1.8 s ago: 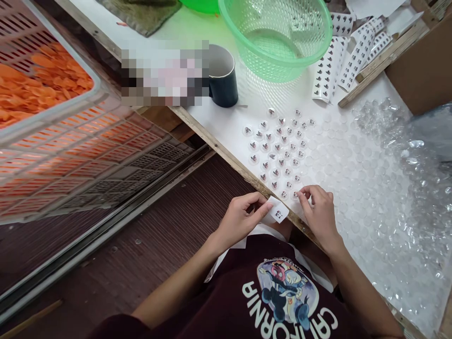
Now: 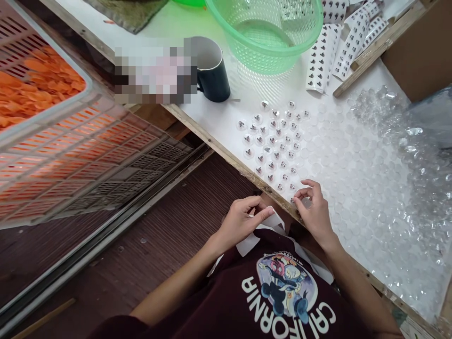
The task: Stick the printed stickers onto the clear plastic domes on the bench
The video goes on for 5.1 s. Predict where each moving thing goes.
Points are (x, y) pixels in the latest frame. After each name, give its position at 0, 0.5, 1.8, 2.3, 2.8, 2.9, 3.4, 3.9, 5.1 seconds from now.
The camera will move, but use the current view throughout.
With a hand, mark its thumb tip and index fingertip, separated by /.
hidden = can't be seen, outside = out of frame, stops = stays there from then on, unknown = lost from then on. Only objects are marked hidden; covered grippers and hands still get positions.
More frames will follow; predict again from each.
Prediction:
white strip of printed cartoon stickers: (320, 59) (320, 59) (320, 59) (320, 59) (323, 57) (325, 58) (297, 207) (272, 211) (251, 212)
left hand: (273, 209)/(263, 218) (274, 208)/(264, 218) (317, 122)/(319, 116) (314, 88)/(307, 93) (316, 79)/(315, 87) (325, 67)/(327, 75) unknown
right hand: (296, 198)/(300, 185) (310, 195)/(310, 198) unknown

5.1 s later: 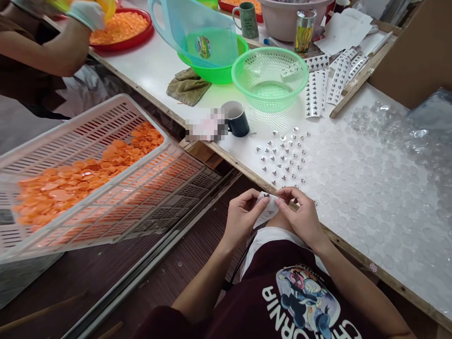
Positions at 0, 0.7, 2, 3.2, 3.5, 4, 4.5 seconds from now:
white strip of printed cartoon stickers: (267, 208) (271, 210) (257, 196) (257, 184) (258, 182) (259, 187) (263, 185)
left hand: (272, 199)/(266, 205) (275, 202)/(270, 208) (268, 189)/(270, 193) (269, 184)/(271, 189) (270, 183)/(272, 188) (272, 175)/(269, 186) (275, 175)/(269, 189)
right hand: (276, 200)/(277, 197) (292, 189)/(300, 171) (314, 139)/(319, 127) (316, 136)/(315, 137) (315, 136)/(315, 131) (276, 180)/(280, 179) (283, 177)/(284, 176)

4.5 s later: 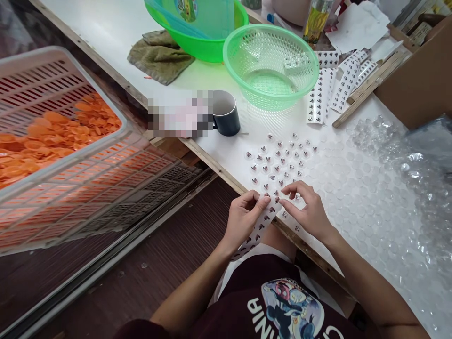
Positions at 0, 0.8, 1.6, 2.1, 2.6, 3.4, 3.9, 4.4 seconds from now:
white strip of printed cartoon stickers: (259, 227) (272, 208) (269, 209) (269, 209) (270, 207) (273, 212) (275, 209) (275, 204)
left hand: (270, 198)/(261, 211) (271, 200)/(263, 212) (269, 196)/(264, 209) (269, 196)/(263, 208) (269, 195)/(263, 207) (275, 195)/(271, 203) stops
right hand: (279, 200)/(280, 198) (279, 185)/(285, 169) (323, 135)/(328, 122) (324, 141)/(325, 143) (321, 140)/(324, 137) (286, 199)/(285, 201) (285, 184)/(292, 169) (345, 133)/(358, 123)

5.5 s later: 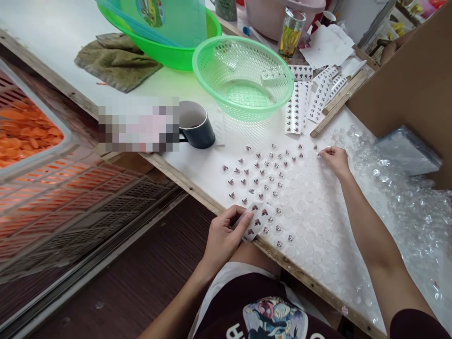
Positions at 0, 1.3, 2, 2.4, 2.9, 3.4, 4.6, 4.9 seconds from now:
white strip of printed cartoon stickers: (256, 221) (250, 229) (253, 224) (254, 223) (254, 222) (254, 223) (249, 239) (253, 238)
right hand: (319, 153)/(320, 154) (264, 212)/(264, 213) (310, 154)/(324, 142) (312, 152)/(322, 141) (320, 150)/(322, 149) (315, 162)/(317, 162) (263, 216)/(262, 217) (263, 206)/(263, 198)

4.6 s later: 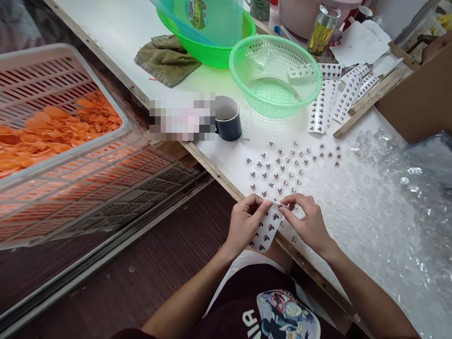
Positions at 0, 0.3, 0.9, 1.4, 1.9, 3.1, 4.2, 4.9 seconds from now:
white strip of printed cartoon stickers: (268, 227) (271, 227) (273, 220) (273, 219) (273, 219) (270, 220) (276, 213) (275, 215)
right hand: (282, 208)/(281, 208) (283, 198)/(284, 191) (335, 157)/(349, 149) (328, 161)/(334, 148) (325, 166)/(327, 169) (283, 207)/(281, 206) (320, 163)/(328, 153) (312, 170)/(312, 172)

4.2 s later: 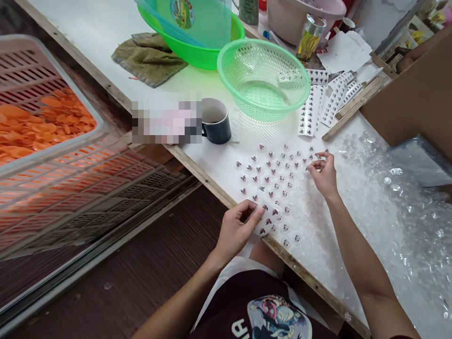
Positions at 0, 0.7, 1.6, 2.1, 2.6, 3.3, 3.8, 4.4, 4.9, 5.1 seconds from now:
left hand: (262, 210)/(259, 219) (262, 211)/(259, 219) (265, 209)/(263, 210) (265, 209)/(259, 219) (264, 211)/(261, 218) (263, 211)/(261, 218) (264, 211)/(262, 217) (263, 209)/(257, 220) (265, 208)/(261, 216) (265, 209)/(261, 219)
right hand: (309, 166)/(317, 157) (302, 173)/(302, 175) (274, 212)/(273, 214) (273, 206)/(275, 193) (317, 178)/(331, 169) (313, 178)/(316, 172) (302, 184)/(302, 185) (269, 215)/(274, 214) (277, 213)/(276, 213) (282, 207)/(282, 204)

